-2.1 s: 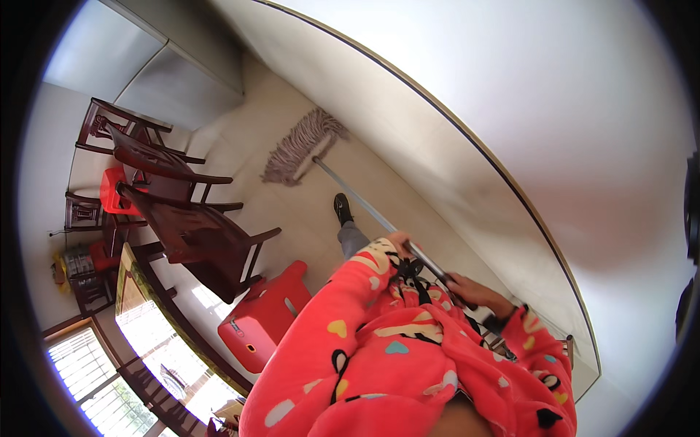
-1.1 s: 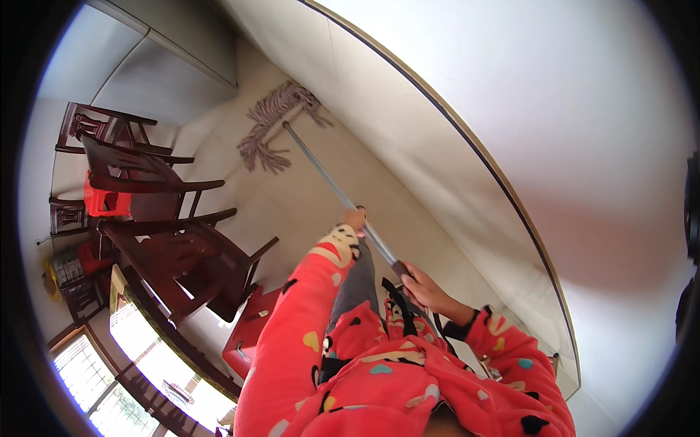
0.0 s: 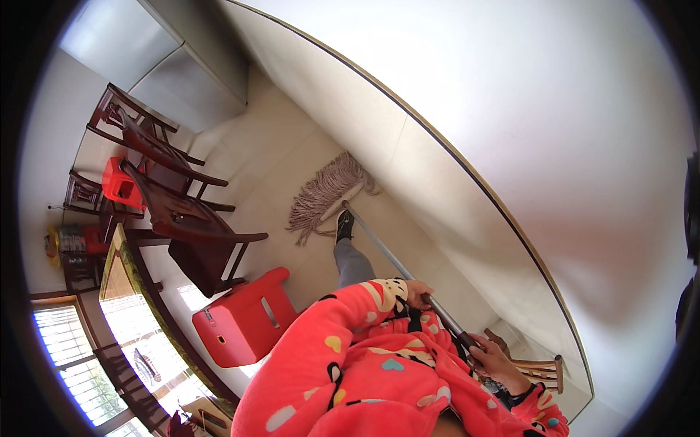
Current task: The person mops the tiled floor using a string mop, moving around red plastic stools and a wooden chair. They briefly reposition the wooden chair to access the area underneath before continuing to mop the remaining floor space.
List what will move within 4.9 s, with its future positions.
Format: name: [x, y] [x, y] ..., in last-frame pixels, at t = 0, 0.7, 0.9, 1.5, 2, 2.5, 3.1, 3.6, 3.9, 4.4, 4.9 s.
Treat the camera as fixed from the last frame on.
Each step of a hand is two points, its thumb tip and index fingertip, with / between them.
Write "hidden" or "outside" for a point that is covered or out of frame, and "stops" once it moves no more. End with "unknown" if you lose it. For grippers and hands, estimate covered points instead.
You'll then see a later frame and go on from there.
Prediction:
string mop with metal handle: [346, 204] [273, 115] [254, 104] [257, 181] [306, 240] [262, 192] [234, 138] [310, 175] [342, 214] [318, 181] [257, 100]
left hand: [433, 292]/[433, 296] [335, 195]/[333, 194] [299, 174]/[298, 176] [345, 246]/[344, 244] [421, 291]/[423, 293] [366, 248]/[366, 250] [306, 178]/[308, 185] [394, 271]/[394, 265] [427, 302]/[426, 303] [399, 270]/[399, 273] [314, 161]/[320, 168]
right hand: [473, 350]/[467, 339] [343, 208]/[341, 205] [298, 184]/[300, 182] [373, 269]/[369, 259] [466, 342]/[460, 329] [400, 284]/[398, 273] [329, 184]/[328, 185] [433, 307]/[430, 297] [467, 359]/[462, 347] [435, 323]/[432, 312] [316, 169]/[315, 170]

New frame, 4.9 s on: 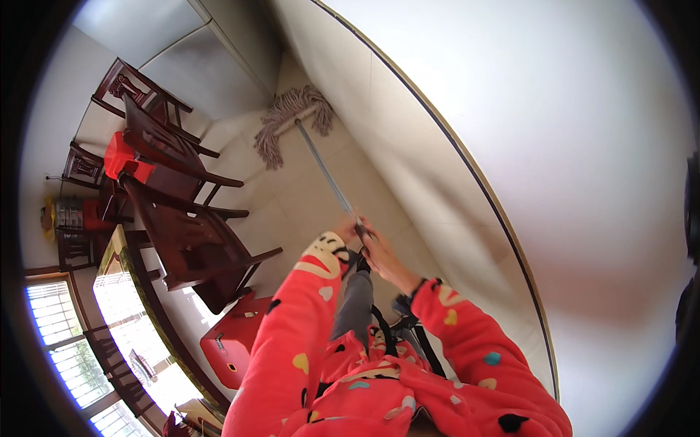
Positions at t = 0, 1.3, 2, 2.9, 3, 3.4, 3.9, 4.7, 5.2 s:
string mop with metal handle: [299, 122] [383, 281] [285, 140] [343, 254] [356, 273] [362, 283] [248, 166] [288, 193] [362, 307]
left hand: [356, 207]/[360, 214] [443, 336]/[438, 342] [360, 226]/[369, 236] [432, 326]/[429, 330] [433, 330]/[431, 335] [435, 337]/[434, 339] [345, 242]/[344, 245] [397, 279]/[394, 284] [434, 345]/[435, 340]
right hand: [367, 236]/[363, 231] [487, 408]/[484, 399] [371, 254]/[368, 250] [459, 378]/[456, 368] [471, 399]/[469, 387] [481, 418]/[482, 402] [405, 321]/[400, 304] [412, 318]/[407, 304] [492, 421]/[490, 404]

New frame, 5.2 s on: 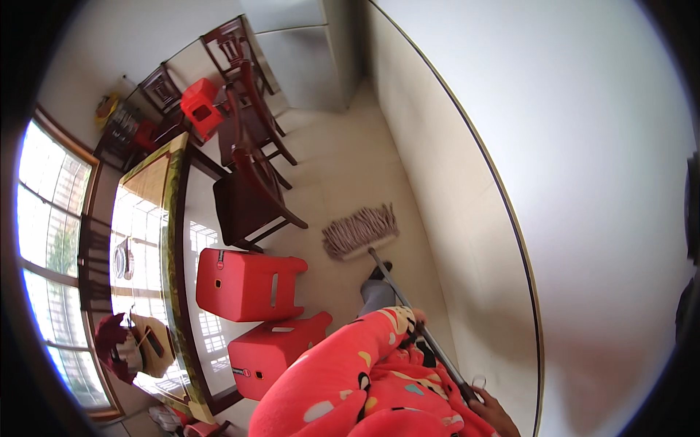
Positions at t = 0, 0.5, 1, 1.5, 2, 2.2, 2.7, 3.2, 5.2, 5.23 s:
string mop with metal handle: [372, 251] [349, 203] [316, 136] [324, 173] [354, 275] [364, 301] [351, 234] [339, 143] [386, 172] [385, 167]
left hand: [421, 334]/[423, 330] [432, 299]/[431, 294] [365, 213]/[366, 217] [376, 284]/[376, 279] [426, 372]/[417, 372] [432, 393]/[412, 396] [408, 336]/[404, 337] [384, 217]/[378, 219] [416, 267]/[415, 274] [413, 256]/[414, 265]
right hand: [471, 403]/[470, 385] [489, 386]/[487, 362] [365, 240]/[367, 229] [384, 302]/[386, 288] [436, 421]/[439, 404] outside/[445, 426] [427, 380]/[425, 371] [386, 227]/[382, 224] [424, 302]/[421, 296] [420, 287]/[417, 281]

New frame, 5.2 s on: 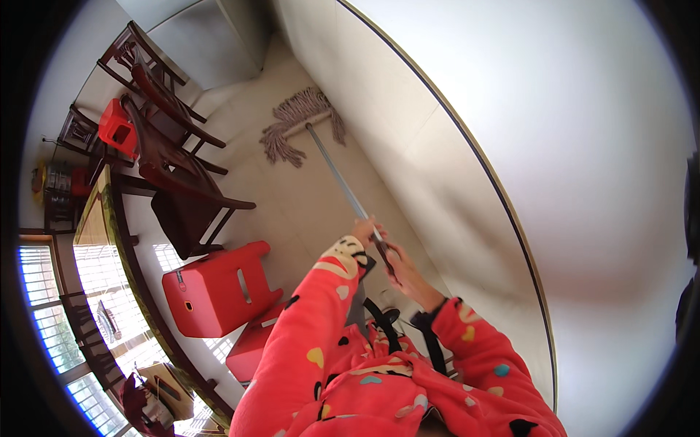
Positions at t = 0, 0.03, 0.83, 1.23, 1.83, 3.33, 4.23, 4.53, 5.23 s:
string mop with metal handle: [310, 127] [307, 122] [348, 230] [369, 270] [309, 159] [313, 252] [226, 140] [232, 145] [307, 274]
left hand: [373, 217]/[375, 225] [367, 207]/[371, 216] [427, 332]/[420, 343] [430, 357]/[422, 359] [403, 260]/[405, 268] [380, 407]/[396, 404] [286, 225]/[299, 229] [300, 243]/[313, 246] [398, 425]/[412, 425]
right hand: [392, 258]/[388, 251] [383, 244]/[379, 237] [448, 371]/[443, 361] [453, 406]/[452, 397] [419, 280]/[412, 276] [349, 317]/[352, 319] [282, 207]/[285, 203] [293, 226]/[294, 220] [361, 342]/[362, 344]

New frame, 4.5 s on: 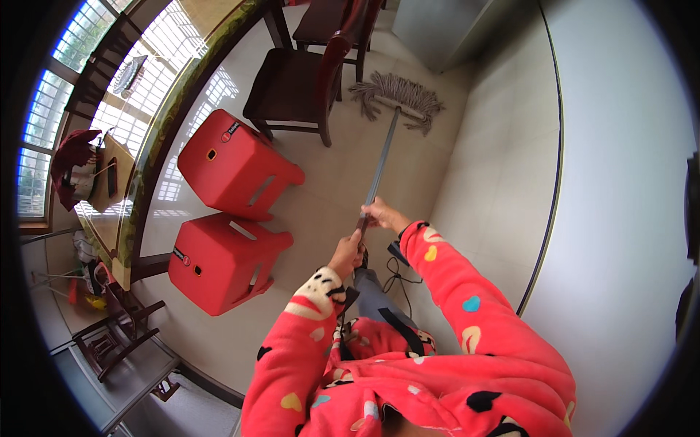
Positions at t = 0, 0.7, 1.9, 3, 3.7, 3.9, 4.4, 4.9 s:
string mop with metal handle: [398, 110] [335, 253] [413, 117] [378, 232] [432, 137] [424, 157] [375, 269] [367, 273]
left hand: [358, 230]/[363, 242] [268, 412]/[276, 421] [377, 239]/[377, 250] [264, 388]/[274, 395] [373, 255]/[374, 268] [354, 285]/[354, 297] [265, 397]/[272, 401] [256, 419]/[262, 421]
right hand: [360, 208]/[364, 205] [295, 325]/[295, 327] [380, 202]/[384, 201] [308, 312]/[307, 314] [386, 206]/[385, 210] [370, 231]/[370, 235] [297, 343]/[301, 347] [302, 344]/[302, 343]

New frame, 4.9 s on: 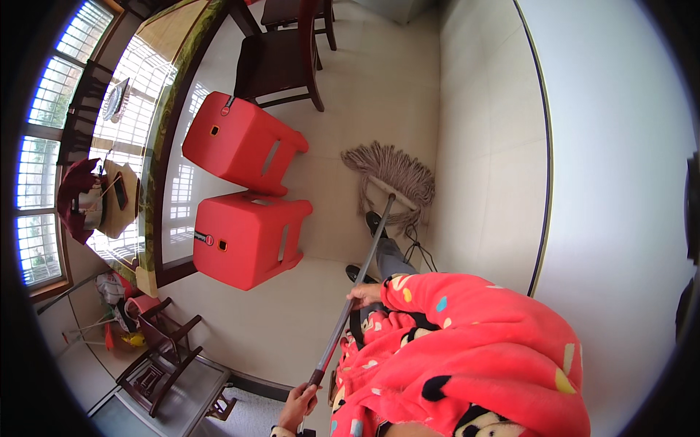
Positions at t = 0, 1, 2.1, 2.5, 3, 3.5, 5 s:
string mop with metal handle: [392, 197] [411, 109] [392, 175] [390, 74] [363, 110] [343, 228] [359, 121]
left hand: [313, 386]/[321, 389] [377, 266]/[382, 279] [335, 355]/[340, 366] [368, 181]/[378, 193] [330, 268]/[343, 275] [325, 406]/[338, 411] [336, 269]/[339, 276]
right hand: [346, 298]/[345, 298] [387, 200]/[389, 196] [357, 271]/[358, 268] [370, 160]/[374, 156] [336, 217]/[342, 227] [331, 313]/[334, 316] [340, 231]/[344, 234]

